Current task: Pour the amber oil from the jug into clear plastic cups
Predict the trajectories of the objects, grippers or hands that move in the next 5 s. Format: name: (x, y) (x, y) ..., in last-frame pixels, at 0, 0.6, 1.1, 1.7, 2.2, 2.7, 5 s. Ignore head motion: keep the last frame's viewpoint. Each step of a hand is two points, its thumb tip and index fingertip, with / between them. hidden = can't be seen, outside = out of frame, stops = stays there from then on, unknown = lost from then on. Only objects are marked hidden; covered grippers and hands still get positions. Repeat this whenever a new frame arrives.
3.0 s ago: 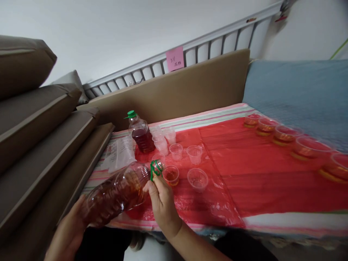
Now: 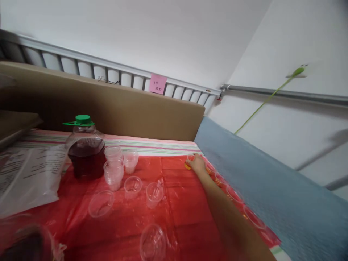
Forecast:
right hand: (187, 160)/(193, 154) (185, 159)/(191, 153) outside/(63, 259) unknown

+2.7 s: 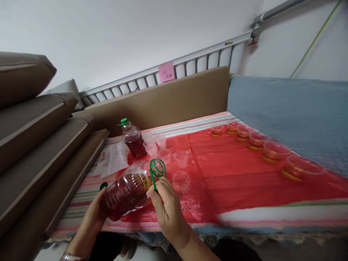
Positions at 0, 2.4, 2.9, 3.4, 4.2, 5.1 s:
right hand: (153, 190)/(150, 201) (167, 186)/(159, 195) (167, 186)/(160, 196) (166, 186)/(159, 195) (166, 186)/(159, 196) (164, 184)/(155, 191)

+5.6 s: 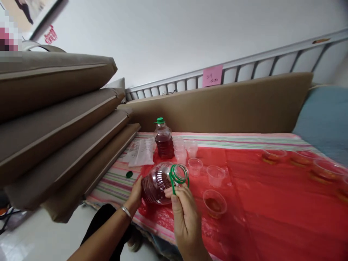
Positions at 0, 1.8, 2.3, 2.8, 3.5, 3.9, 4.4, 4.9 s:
open oil jug with green handle: (160, 184) hidden hidden (145, 176) (145, 173) (138, 181) (155, 182) (161, 178)
clear plastic cup: (214, 204) hidden (293, 171) (286, 168) (291, 169) stops

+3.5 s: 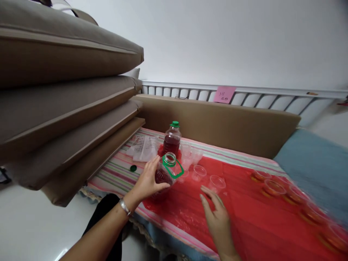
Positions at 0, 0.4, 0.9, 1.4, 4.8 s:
open oil jug with green handle: (166, 173) (164, 180) (171, 181) (189, 181) (194, 181)
left hand: (168, 185)/(161, 157) (163, 181)/(158, 160) (151, 176)/(157, 181) unknown
right hand: (203, 196)/(201, 188) (173, 184)/(173, 185) (203, 180)/(200, 185) (222, 181)/(212, 186) (235, 182)/(222, 183)

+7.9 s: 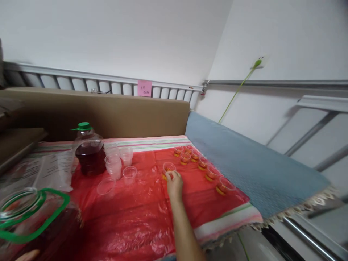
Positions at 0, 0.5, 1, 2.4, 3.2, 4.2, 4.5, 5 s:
open oil jug with green handle: hidden hidden (40, 234) (31, 234) (28, 243) (61, 236) (40, 246) outside
clear plastic cup: (169, 170) (193, 167) stops
clear plastic cup: (129, 174) (129, 174) (129, 174) hidden hidden (133, 192) stops
shallow clear plastic cup: (106, 187) (106, 187) (106, 187) hidden hidden hidden (121, 212) (121, 212)
right hand: (168, 174)/(166, 175) (191, 166)/(192, 167) (188, 168)/(188, 166) unknown

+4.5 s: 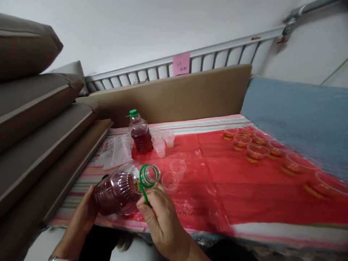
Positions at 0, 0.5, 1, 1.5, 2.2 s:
open oil jug with green handle: (124, 188) (119, 196) (116, 198) stops
left hand: (97, 183)/(108, 180) (95, 189)/(102, 187) (89, 192)/(90, 192) (89, 192)/(86, 188) (90, 191)/(83, 184)
right hand: (143, 203)/(140, 212) (148, 201)/(144, 211) (146, 201)/(141, 212) (149, 199)/(143, 208) (152, 195)/(146, 205)

